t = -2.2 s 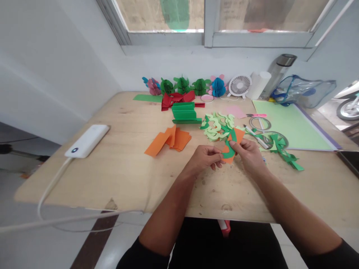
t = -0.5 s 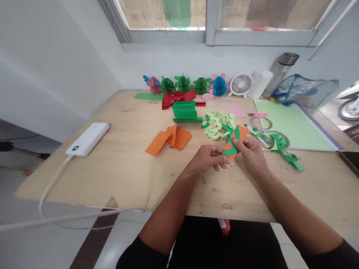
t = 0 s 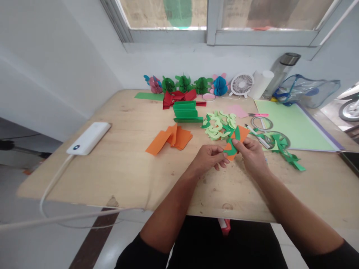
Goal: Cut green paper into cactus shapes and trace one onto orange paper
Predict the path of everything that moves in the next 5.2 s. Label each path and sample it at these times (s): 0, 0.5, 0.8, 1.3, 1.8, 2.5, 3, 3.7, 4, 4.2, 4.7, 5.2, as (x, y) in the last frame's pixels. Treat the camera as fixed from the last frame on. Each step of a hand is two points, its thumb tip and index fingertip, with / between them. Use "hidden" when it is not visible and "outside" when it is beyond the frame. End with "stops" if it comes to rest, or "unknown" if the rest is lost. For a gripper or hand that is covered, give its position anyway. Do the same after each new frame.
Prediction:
green paper cactus template: (233, 146) (234, 146) (234, 144) (231, 148) (222, 157) stops
small folded orange paper: (236, 143) (237, 143) (236, 142) (233, 146) (224, 154) stops
left hand: (230, 155)/(227, 159) (227, 153)/(228, 159) (228, 154)/(228, 159) (221, 143)/(223, 144) (221, 142)/(221, 146) (221, 142)/(219, 147) (221, 143)/(221, 146) (221, 144)/(220, 147) (222, 144)/(219, 148) (222, 145)/(218, 148) (220, 142)/(218, 147) (220, 142)/(217, 147)

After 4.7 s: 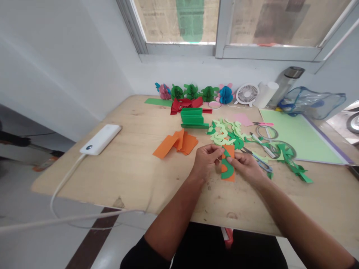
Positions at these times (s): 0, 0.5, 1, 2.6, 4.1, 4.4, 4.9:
green paper cactus template: (228, 165) (228, 165) (233, 157) (230, 159) (217, 171) stops
small folded orange paper: (228, 163) (229, 162) (235, 155) (231, 159) (218, 171) stops
left hand: (226, 149)/(224, 154) (226, 149)/(223, 153) (230, 152)/(227, 158) (216, 155)/(218, 155) (215, 179)/(218, 177) stops

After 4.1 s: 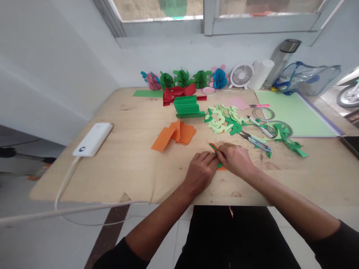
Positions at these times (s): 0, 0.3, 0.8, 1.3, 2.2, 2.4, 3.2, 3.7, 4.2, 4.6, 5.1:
right hand: (219, 152)/(221, 156) (219, 152)/(221, 155) (219, 151)/(221, 154) (223, 159)/(219, 156) (224, 159)/(218, 153) (224, 158)/(218, 152) (225, 165)/(217, 152) stops

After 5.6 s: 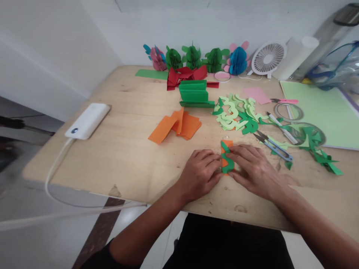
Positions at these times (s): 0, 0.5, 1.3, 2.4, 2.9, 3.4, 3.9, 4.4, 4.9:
left hand: (223, 174)/(224, 167) (222, 172)/(226, 165) (222, 170)/(226, 165) (223, 172)/(226, 167) (224, 174)/(226, 159) (224, 165)/(226, 151) stops

